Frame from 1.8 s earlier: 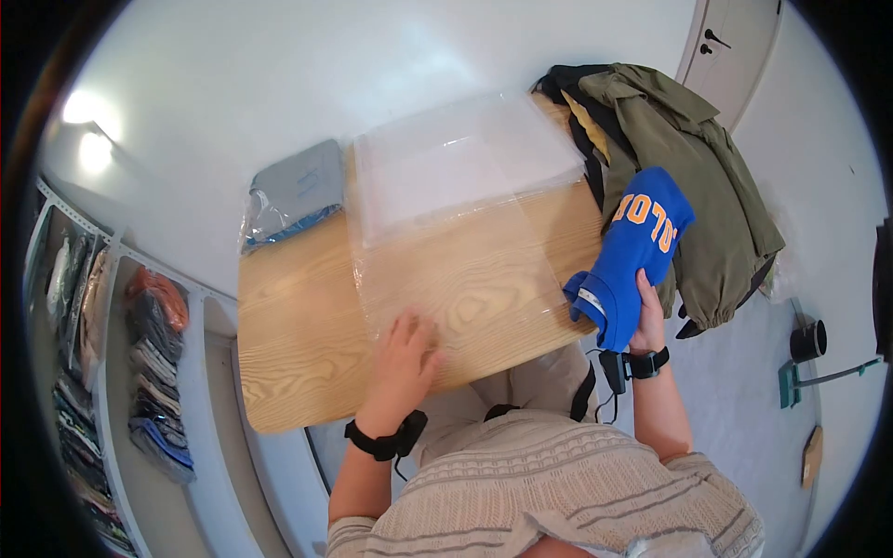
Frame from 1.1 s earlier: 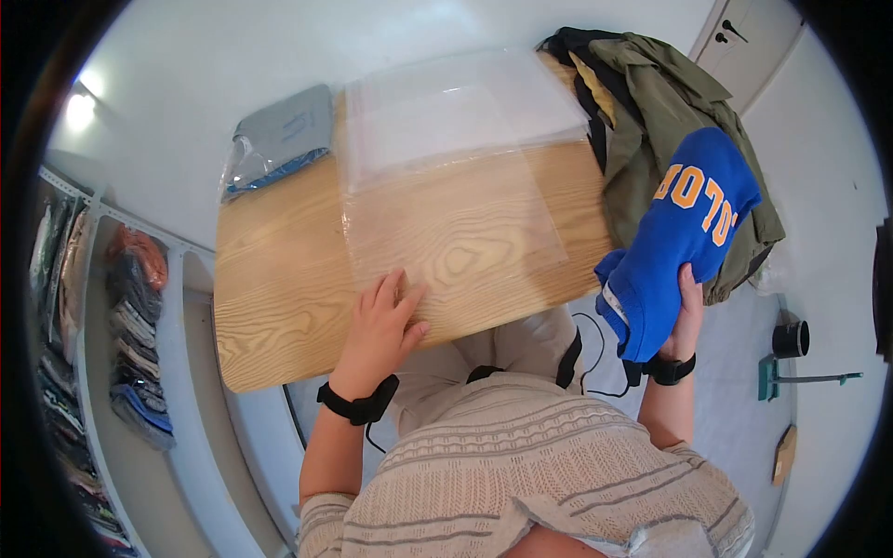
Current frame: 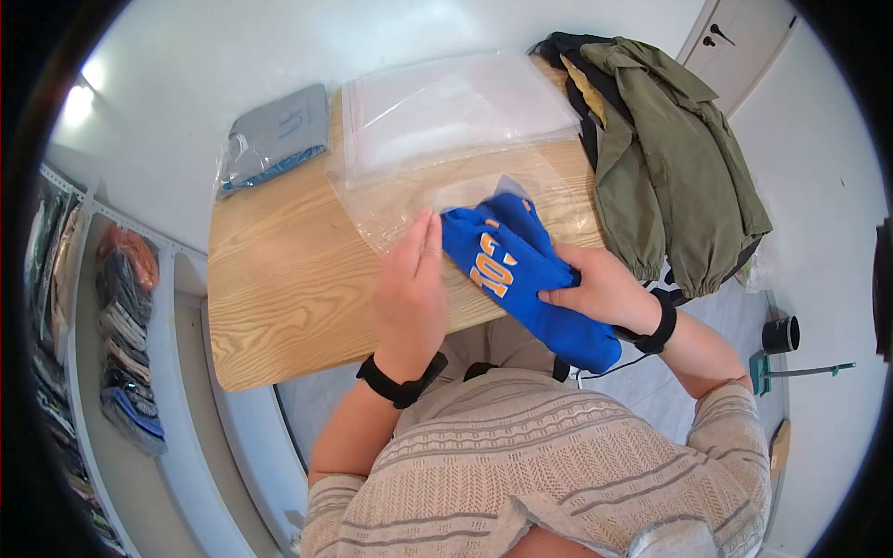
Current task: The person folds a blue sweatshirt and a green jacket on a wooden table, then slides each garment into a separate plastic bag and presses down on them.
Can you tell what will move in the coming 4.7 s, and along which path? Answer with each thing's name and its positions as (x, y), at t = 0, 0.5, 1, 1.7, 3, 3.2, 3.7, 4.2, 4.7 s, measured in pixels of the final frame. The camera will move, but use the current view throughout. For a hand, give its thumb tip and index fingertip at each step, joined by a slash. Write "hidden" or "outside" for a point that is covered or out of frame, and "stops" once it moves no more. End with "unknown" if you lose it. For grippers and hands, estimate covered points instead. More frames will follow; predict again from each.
blue sweatshirt with orange lettering: (525, 276) (510, 250) (501, 250) (501, 202) (493, 215) (491, 209) (495, 206) (488, 210) (468, 221)
clear plastic bag: (440, 188) (418, 189) (397, 200) (467, 200) (484, 223) (484, 223) (484, 219) (482, 222) (467, 226)
left hand: (421, 264)/(431, 216) (451, 280)/(470, 222) (460, 286)/(478, 237) (495, 313)/(523, 280) (423, 323)/(440, 298) (426, 324)/(442, 302) (436, 330)/(453, 308) stops
right hand: (547, 300)/(543, 269) (521, 257)/(529, 237) (512, 248)/(523, 227) (504, 205)/(532, 186) (543, 226)/(549, 209) (520, 273)/(530, 224) (452, 251)/(445, 218) (535, 237)/(569, 209) (511, 235)/(489, 230)

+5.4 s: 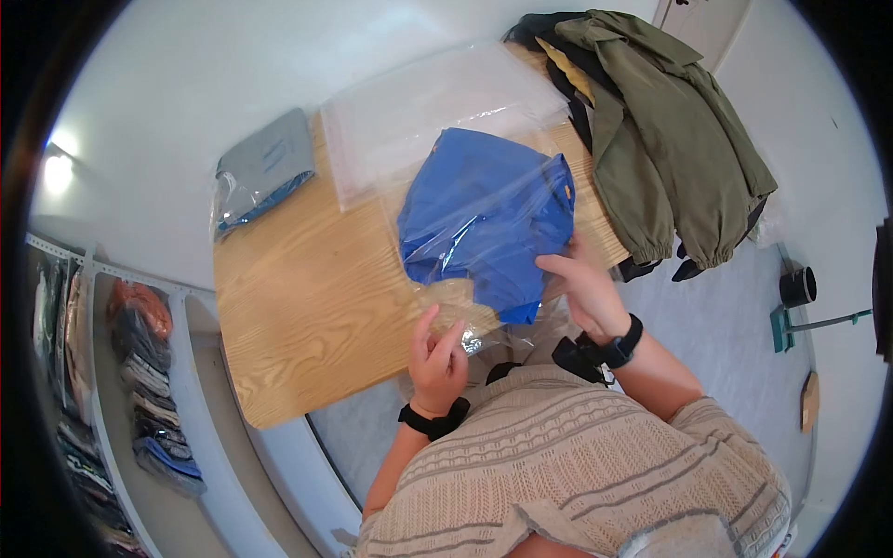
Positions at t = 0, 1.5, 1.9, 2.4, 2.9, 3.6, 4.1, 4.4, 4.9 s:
blue sweatshirt with orange lettering: (488, 220) (488, 207) (488, 204) (506, 196) (513, 192) (516, 182) (499, 191) (502, 185) (495, 191)
clear plastic bag: (483, 232) (490, 234) (488, 228) (496, 229) (512, 228) (511, 225) (498, 226) stops
left hand: (449, 342)/(458, 319) (543, 360)/(553, 320) (526, 341)/(537, 306) (526, 344)/(536, 315) (541, 365)/(544, 342) (442, 339)/(431, 304) (440, 343)/(429, 312) (439, 350)/(434, 320) (437, 354)/(429, 325)
right hand: (544, 250)/(541, 223) (551, 219)/(563, 202) (529, 208)/(512, 206) (521, 235)/(508, 232) (506, 234)/(485, 233) (504, 230)/(487, 232) (467, 244)/(447, 254) (475, 237)/(462, 249) (443, 247)/(449, 200)

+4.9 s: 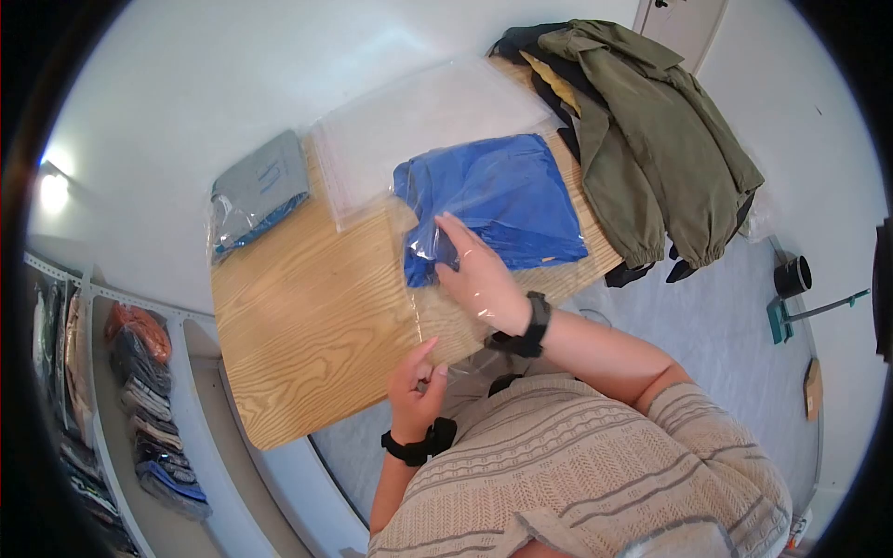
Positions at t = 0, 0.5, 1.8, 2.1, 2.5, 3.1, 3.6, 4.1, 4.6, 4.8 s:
blue sweatshirt with orange lettering: (488, 206) (480, 207) (453, 221) (450, 218) (452, 213) (456, 215) (463, 211) (467, 218) (448, 218) (439, 226)
clear plastic bag: (491, 243) (485, 243) (467, 256) (463, 256) (462, 254) (471, 265) (482, 253) (487, 262) (427, 150) (412, 150)
left hand: (440, 368)/(431, 340) (446, 368)/(435, 340) (442, 379)/(438, 351) (439, 376)/(438, 355) (439, 377)/(437, 357) (372, 388)/(364, 355) (398, 334)/(415, 309) (393, 326)/(408, 300) (221, 175)/(253, 181) (230, 182)/(255, 189)
right hand: (441, 263)/(444, 217) (422, 255)/(419, 231) (435, 320)/(415, 280) (431, 344)/(410, 305) (421, 333)/(394, 299) (625, 295)/(603, 280) (576, 260)/(558, 247) (582, 232)/(566, 227) (580, 46)/(557, 56) (558, 57)/(541, 70)

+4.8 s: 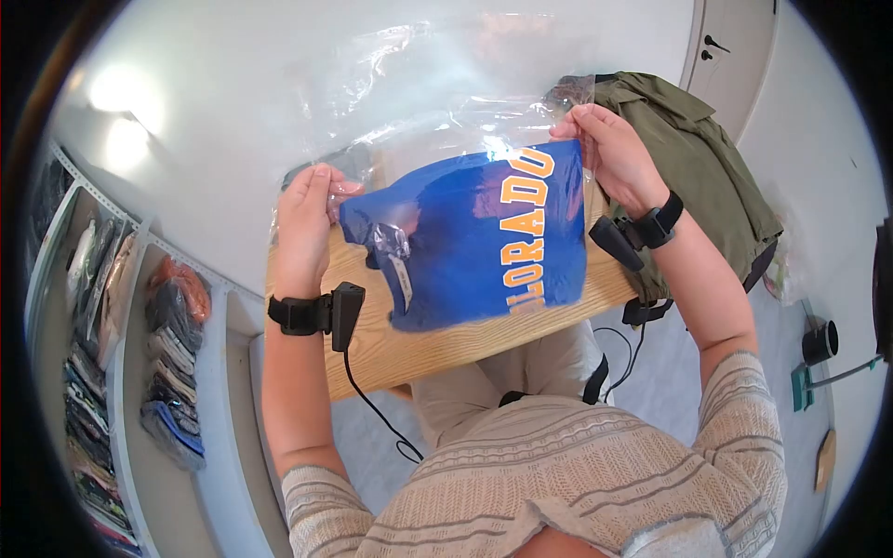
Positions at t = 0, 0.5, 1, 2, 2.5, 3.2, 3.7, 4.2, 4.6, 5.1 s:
blue sweatshirt with orange lettering: (474, 234) (467, 230) (466, 222) (481, 200) (487, 185) (480, 201) (470, 210) (457, 169) (483, 277) (482, 279)
clear plastic bag: (460, 170) (451, 164) (452, 161) (509, 147) (518, 142) (495, 139) (480, 142) (444, 137) (485, 307) (486, 314)
left hand: (321, 168)/(339, 178) (311, 164)/(330, 174) (320, 171)/(336, 181) (391, 118)/(394, 116) (413, 144)/(406, 140) (348, 129)/(374, 134) (346, 119)/(366, 129) (324, 177)/(340, 178) (406, 370)/(410, 351) (412, 378)/(417, 350)
right hand: (578, 108)/(564, 118) (572, 105)/(561, 117) (569, 118)/(558, 130) (566, 219)/(554, 205) (586, 205)/(563, 190) (591, 180)/(573, 168) (606, 154)/(580, 151) (570, 126)/(547, 131) (578, 327)/(566, 326) (614, 286)/(572, 264)

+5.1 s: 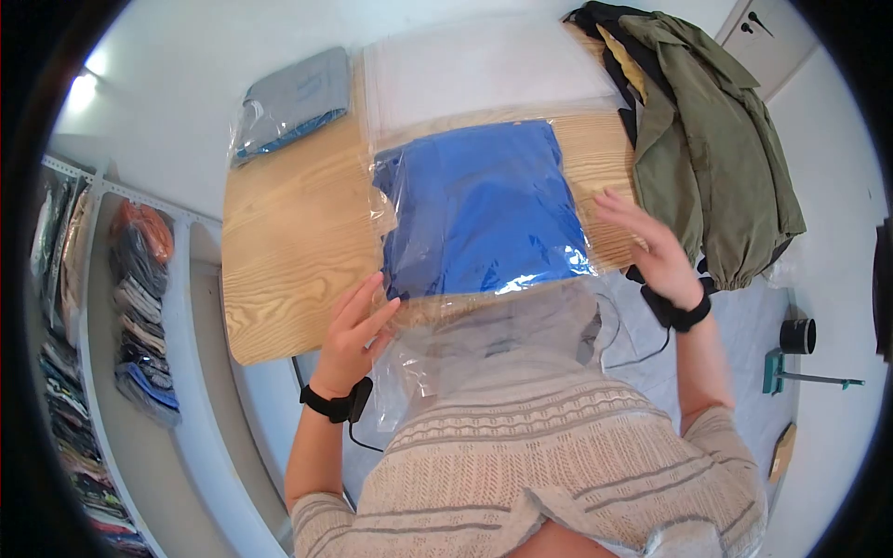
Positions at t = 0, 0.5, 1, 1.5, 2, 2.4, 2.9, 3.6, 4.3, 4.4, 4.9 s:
clear plastic bag: (483, 262) (480, 260) (478, 262) (485, 277) (487, 247) (483, 222) (473, 214) (465, 205) stops
left hand: (389, 334)/(396, 303) (393, 332)/(398, 303) (384, 326)/(393, 303) (351, 343)/(379, 320) (383, 328)/(390, 318) (372, 285)/(377, 303) (373, 283)/(369, 302) (451, 264)/(441, 209) (450, 263)/(445, 211) (449, 256)/(444, 199) (449, 238)/(453, 179)
right hand: (641, 250)/(600, 217) (483, 275)/(457, 228) (525, 237)/(503, 211) (604, 287)/(562, 270) (592, 294)/(583, 288) (589, 255)/(593, 275) (549, 269)/(556, 242) (506, 256)/(487, 225) (506, 252)/(487, 221) (504, 251)/(485, 218) (509, 230)/(478, 205)

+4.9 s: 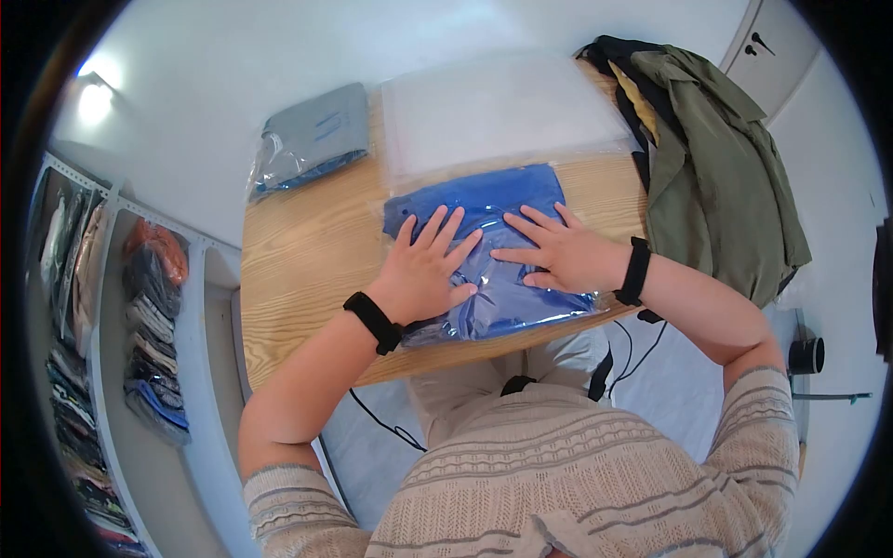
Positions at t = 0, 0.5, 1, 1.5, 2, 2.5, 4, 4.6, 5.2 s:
blue sweatshirt with orange lettering: (487, 251) (487, 251) (487, 251) (486, 242) (496, 257) (474, 268) (393, 221) (290, 137) (296, 131)
clear plastic bag: (487, 251) (487, 251) (487, 251) (489, 248) (503, 265) (475, 272) (382, 222) (289, 138) (296, 131)
right hand: (528, 280)/(498, 256) (526, 280)/(497, 256) (527, 281)/(498, 257) (543, 274)/(508, 241) (598, 270)/(562, 242) (565, 243)/(548, 230) (439, 161)/(425, 142) (338, 102)/(338, 101) (418, 65)/(426, 66)

